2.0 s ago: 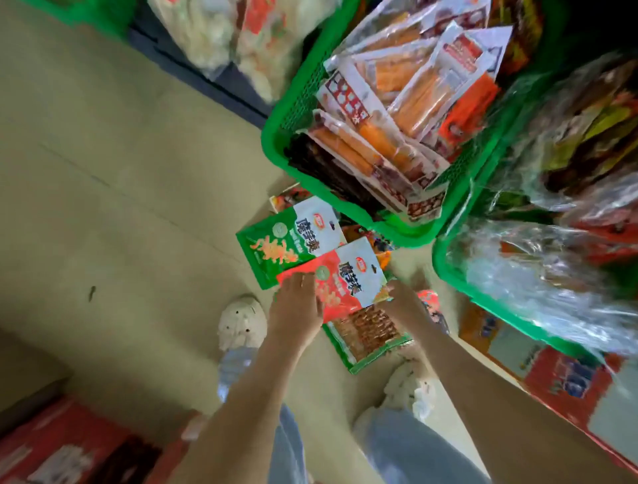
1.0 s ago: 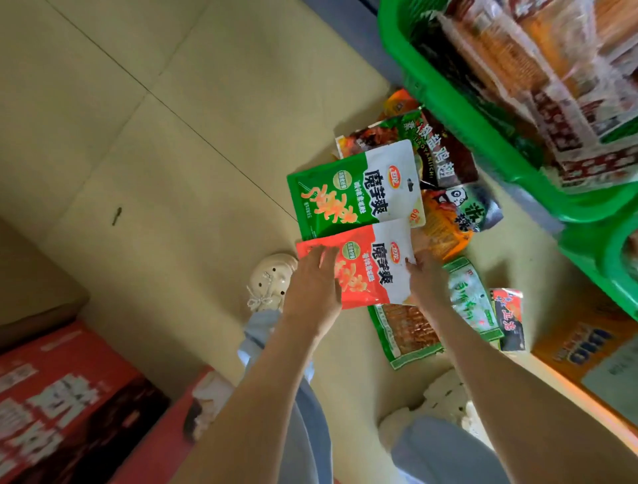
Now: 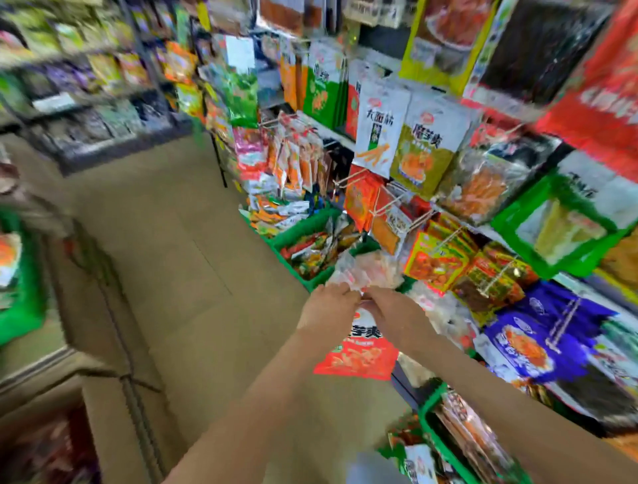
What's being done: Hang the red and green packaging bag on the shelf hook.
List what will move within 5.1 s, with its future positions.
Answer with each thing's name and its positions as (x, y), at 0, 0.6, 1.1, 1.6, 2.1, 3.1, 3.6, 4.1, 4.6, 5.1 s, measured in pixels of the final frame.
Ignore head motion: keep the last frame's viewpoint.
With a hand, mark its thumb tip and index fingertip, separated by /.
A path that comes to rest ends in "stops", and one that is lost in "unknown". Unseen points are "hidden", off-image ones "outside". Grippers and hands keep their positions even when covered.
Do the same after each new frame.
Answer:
red-orange and white konjac snack bag: (359, 344) (280, 173) (309, 109) (318, 115) (351, 101) stops
left hand: (346, 316)/(347, 313) (274, 132)/(276, 141) (306, 66)/(308, 74) (325, 64)/(328, 70) (346, 60)/(348, 66) (318, 134)/(327, 132) (358, 262)/(360, 263) (439, 428)/(435, 425) (403, 469)/(425, 463) (415, 467)/(417, 473)
right hand: (363, 298)/(366, 304) (285, 134)/(288, 146) (315, 76)/(318, 83) (335, 72)/(334, 73) (360, 64)/(362, 71) (321, 136)/(322, 137) (362, 283)/(362, 282) outside outside outside/(414, 483)

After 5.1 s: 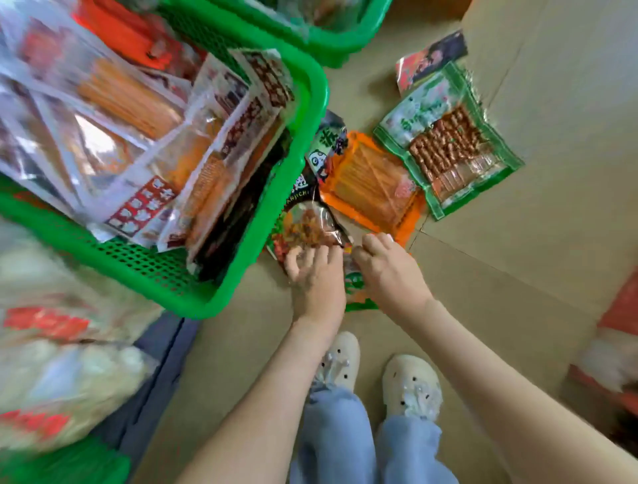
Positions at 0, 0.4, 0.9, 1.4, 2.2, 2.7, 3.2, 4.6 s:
green and white konjac snack bag: (355, 287) outside hidden hidden hidden hidden hidden hidden

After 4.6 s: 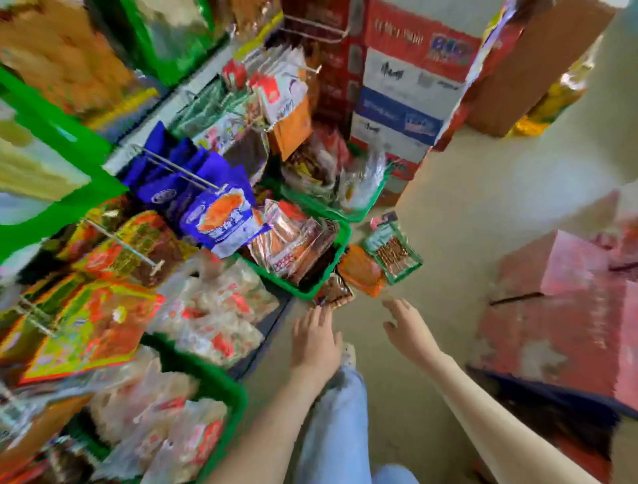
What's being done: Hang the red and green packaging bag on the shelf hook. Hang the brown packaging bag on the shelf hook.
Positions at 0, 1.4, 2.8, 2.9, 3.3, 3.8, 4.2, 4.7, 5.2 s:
dark brown chicken wing bag: (334, 291) (389, 258) outside outside (158, 385) (136, 388) outside outside outside
left hand: (339, 328)/(329, 302) (373, 241)/(358, 230) outside outside (55, 363)/(79, 337) (57, 383)/(63, 373) outside outside outside
right hand: (391, 329)/(383, 306) (404, 278)/(412, 275) outside outside (96, 336)/(108, 322) (69, 371)/(75, 363) outside outside outside

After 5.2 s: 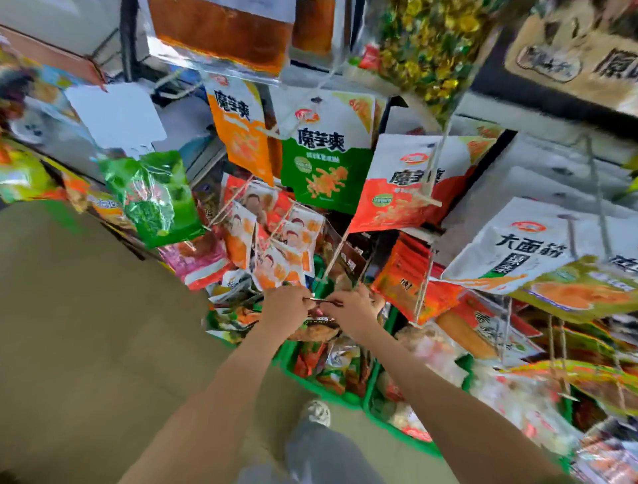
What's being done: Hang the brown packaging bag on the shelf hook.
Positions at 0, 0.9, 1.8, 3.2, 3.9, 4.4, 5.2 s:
dark brown chicken wing bag: (319, 322) (324, 277) (330, 258) hidden hidden hidden hidden
left hand: (309, 296)/(309, 302) (318, 264)/(321, 269) (320, 266)/(326, 253) outside outside outside outside
right hand: (323, 297)/(324, 306) (334, 272)/(329, 273) (350, 284)/(356, 272) outside outside outside outside

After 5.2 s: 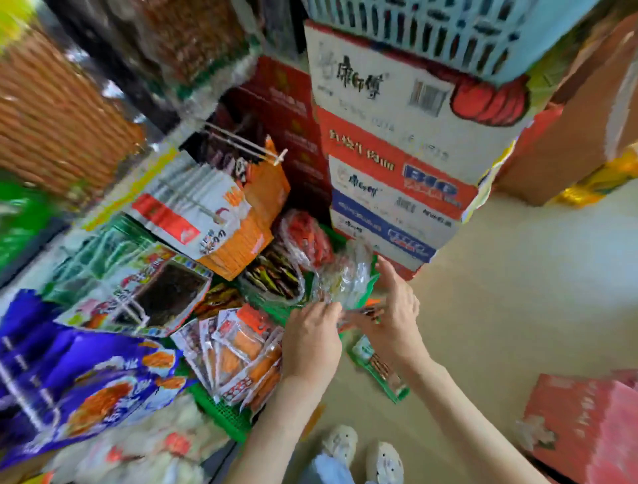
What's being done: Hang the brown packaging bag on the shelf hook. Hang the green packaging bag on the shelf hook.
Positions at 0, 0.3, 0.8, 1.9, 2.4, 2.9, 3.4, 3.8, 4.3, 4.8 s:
orange snack bag with panda: (367, 311) (305, 250) (294, 199) (267, 193) (267, 193) (267, 193) (267, 193) (267, 193) hidden hidden
green-edged bag of snack skewers: (379, 367) (379, 367) (379, 367) (379, 367) (379, 367) (381, 378) (398, 403) (405, 436) outside outside
left hand: (326, 338)/(337, 327) (288, 243)/(290, 239) (269, 164)/(271, 170) (299, 238)/(299, 215) (377, 341)/(372, 320) (362, 364)/(357, 345) (378, 376)/(379, 375) (372, 390)/(386, 364) outside outside
right hand: (344, 313)/(375, 262) (306, 226)/(304, 232) (282, 167)/(284, 170) (292, 224)/(294, 213) (386, 354)/(391, 346) (388, 351)/(388, 342) (417, 397)/(415, 387) (440, 417)/(409, 405) outside outside

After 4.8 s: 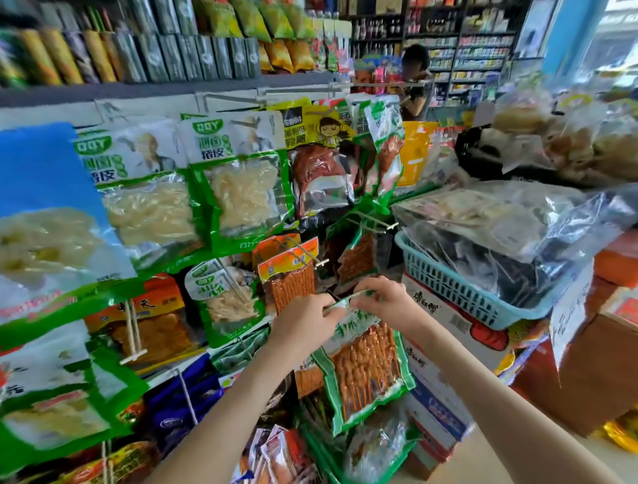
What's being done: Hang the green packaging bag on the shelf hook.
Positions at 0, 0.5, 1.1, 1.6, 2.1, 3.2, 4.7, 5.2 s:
green-edged bag of snack skewers: (363, 361) (348, 327) (256, 375) (246, 388) (267, 367) (263, 362) (246, 355) (227, 295)
left hand: (344, 304)/(329, 314) (317, 284)/(312, 295) (221, 338)/(219, 349) (215, 344)/(215, 342) (236, 320)/(237, 322) (240, 305)/(241, 306) (229, 280)/(231, 285) (206, 225)/(213, 231)
right hand: (351, 300)/(353, 303) (327, 279)/(329, 282) (234, 334)/(237, 334) (231, 342)/(234, 345) (253, 316)/(256, 319) (252, 307)/(258, 307) (235, 279)/(234, 283) (265, 189)/(291, 155)

